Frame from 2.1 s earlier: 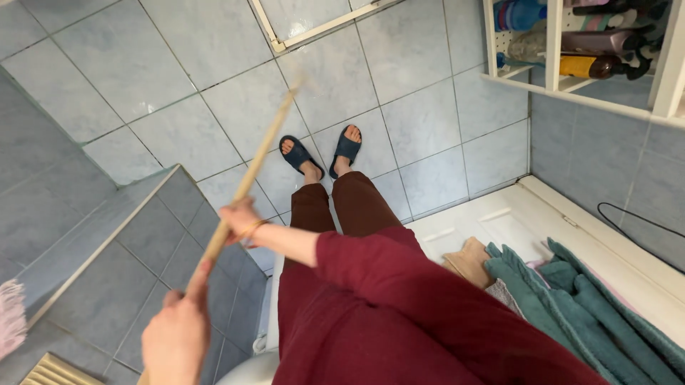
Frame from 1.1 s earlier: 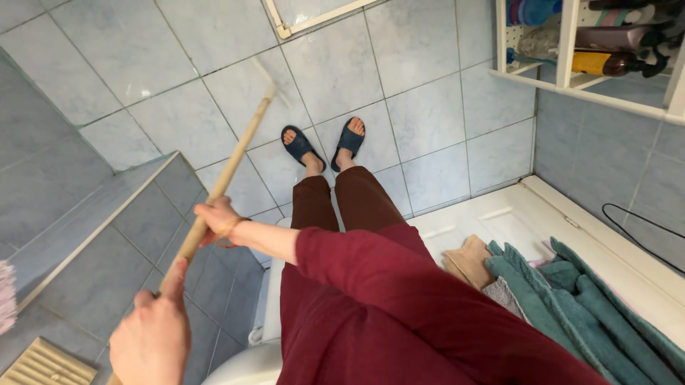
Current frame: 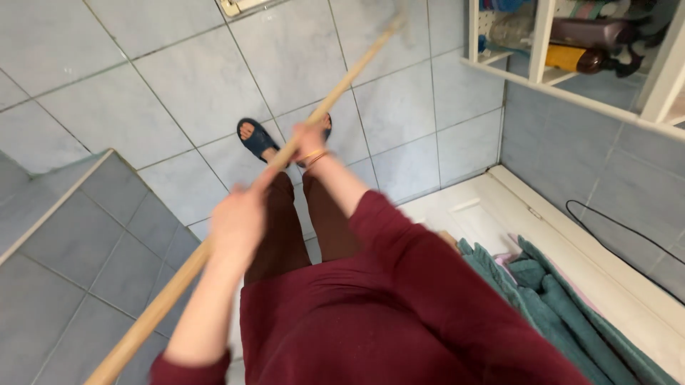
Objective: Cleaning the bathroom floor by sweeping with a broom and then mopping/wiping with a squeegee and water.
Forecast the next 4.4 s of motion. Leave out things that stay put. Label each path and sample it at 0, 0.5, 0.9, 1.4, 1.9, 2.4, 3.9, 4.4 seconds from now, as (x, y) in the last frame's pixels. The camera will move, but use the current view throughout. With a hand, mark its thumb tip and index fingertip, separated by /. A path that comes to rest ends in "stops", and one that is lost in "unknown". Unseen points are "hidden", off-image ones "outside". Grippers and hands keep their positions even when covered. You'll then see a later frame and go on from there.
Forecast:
floor squeegee with wooden handle: (318, 114) (332, 128) (249, 145) (186, 214) (297, 190) (377, 234) (297, 236) (161, 129)
left hand: (257, 196)/(269, 168) (301, 178)/(310, 149) (185, 246)/(192, 220) (164, 359)/(161, 331) (370, 305)/(358, 299) (472, 315)/(452, 309) (356, 320)/(337, 312) (186, 213)/(161, 198)
right hand: (296, 124)/(299, 127) (337, 103)/(334, 110) (232, 155)/(236, 161) (188, 234)/(210, 219) (321, 213)/(329, 192) (423, 277)/(433, 268) (334, 281)/(345, 276) (191, 152)/(205, 154)

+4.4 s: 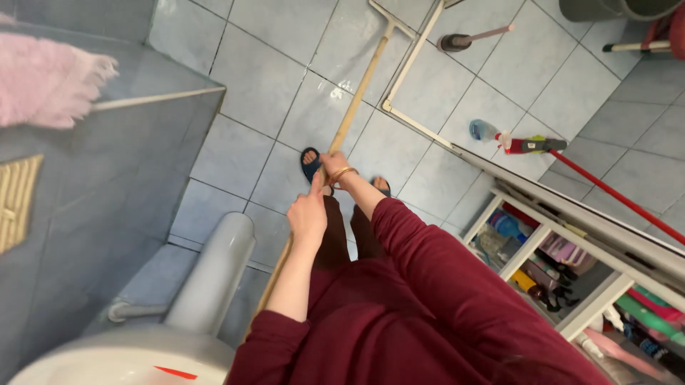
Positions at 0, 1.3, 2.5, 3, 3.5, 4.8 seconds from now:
floor squeegee with wooden handle: (339, 138) outside outside (317, 143) (271, 77) (267, 61)
left hand: (320, 192)/(317, 172) (384, 58)/(376, 50) (364, 75)/(358, 65) (288, 180)/(281, 167) (267, 176)/(260, 164) (261, 146)/(254, 139)
right hand: (320, 156)/(321, 163) (381, 31)/(384, 40) (363, 44)/(385, 31) (290, 190)/(307, 172) (262, 135)/(276, 115) (261, 113)/(281, 88)

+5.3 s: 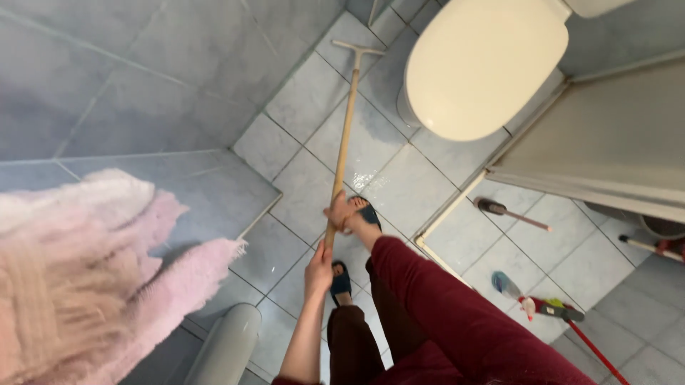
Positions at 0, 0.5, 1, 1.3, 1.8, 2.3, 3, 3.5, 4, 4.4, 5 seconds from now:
floor squeegee with wooden handle: (340, 171) (339, 290) (301, 373) (358, 314) (399, 284) (466, 230) (428, 285) (488, 223) (495, 189) (485, 183) (447, 259)
left hand: (328, 249)/(322, 240) (298, 382)/(295, 364) outside outside/(309, 381) (375, 349)/(369, 311) (459, 281)/(451, 242) (420, 344)/(410, 313) (470, 269)/(462, 235) (515, 182)/(516, 159) (477, 210)/(475, 190) (433, 305)/(431, 283)
right hand: (325, 211)/(343, 195) (308, 325)/(329, 307) outside (322, 338)/(328, 339) (368, 307)/(376, 306) (438, 240)/(438, 245) (399, 308)/(408, 309) (469, 238)/(472, 241) (508, 159)/(505, 165) (470, 186)/(472, 188) (417, 280)/(420, 273)

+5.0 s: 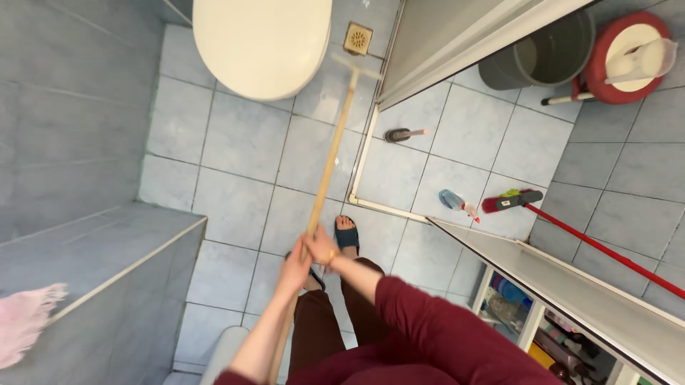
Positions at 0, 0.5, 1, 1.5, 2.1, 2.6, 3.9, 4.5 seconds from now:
floor squeegee with wooden handle: (319, 203) (319, 234) (328, 208) (309, 238) (208, 243) (195, 150) (267, 231) outside
left hand: (312, 250)/(301, 232) (315, 280)/(310, 265) (325, 244)/(321, 235) (304, 326)/(286, 301) (213, 339)/(207, 322) (169, 214)/(168, 205) (246, 306)/(250, 296) outside
right hand: (302, 235)/(313, 227) (305, 268)/(315, 261) (314, 234)/(321, 231) (288, 283)/(306, 264) (200, 287)/(221, 270) (198, 175)/(217, 163) (257, 260)/(275, 237) outside

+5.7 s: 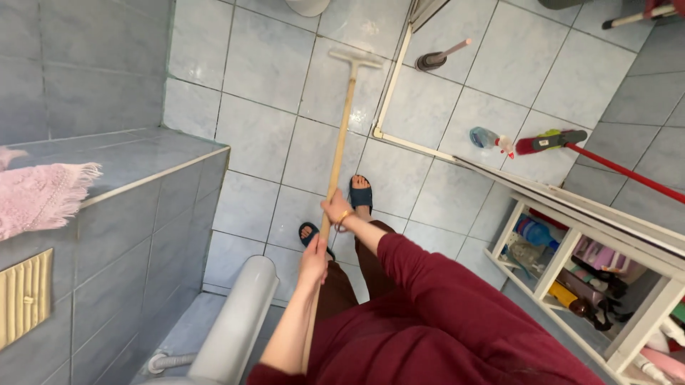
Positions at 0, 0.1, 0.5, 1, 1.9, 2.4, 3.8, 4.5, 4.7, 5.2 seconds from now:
floor squeegee with wooden handle: (334, 180) (336, 167) (344, 157) (357, 105) (330, 127) outside (320, 107) (317, 199) (324, 175) (311, 163)
left hand: (323, 238)/(321, 231) (327, 229)/(323, 220) (332, 215)/(332, 208) (350, 143)/(348, 141) (317, 195)/(306, 173) (344, 40)/(337, 13) (298, 164)/(295, 141) (303, 262)/(296, 244) (313, 229)/(307, 211) (298, 220)/(292, 199)
right hand: (322, 203)/(333, 196) (325, 188)/(335, 179) (331, 181)/(342, 173) (346, 112)/(358, 106) (304, 173)/(316, 154) (341, 26)/(362, 15) (297, 147)/(310, 136) (299, 242)/(310, 226) (309, 206)/(321, 196) (293, 197)/(306, 182)

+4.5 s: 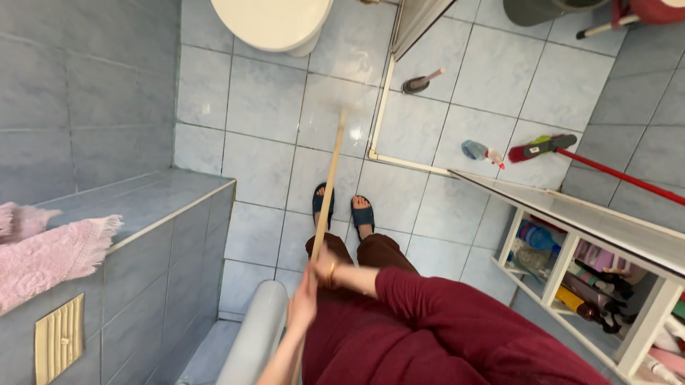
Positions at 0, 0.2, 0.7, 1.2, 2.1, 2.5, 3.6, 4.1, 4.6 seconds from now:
floor squeegee with wooden handle: (323, 219) (328, 196) (315, 185) (328, 124) (281, 171) (290, 168) (564, 127) outside outside
left hand: (314, 280)/(306, 264) (320, 248)/(314, 231) (306, 241)/(299, 222) (321, 166)/(314, 149) (254, 288)/(255, 265) (208, 292)/(146, 267) outside outside outside
right hand: (309, 261)/(318, 245) (316, 226)/(326, 216) (300, 219)/(312, 204) (314, 146)/(326, 135) (256, 185)/(273, 186) (268, 172)/(265, 180) (463, 135)/(493, 117) (606, 150)/(652, 133) outside

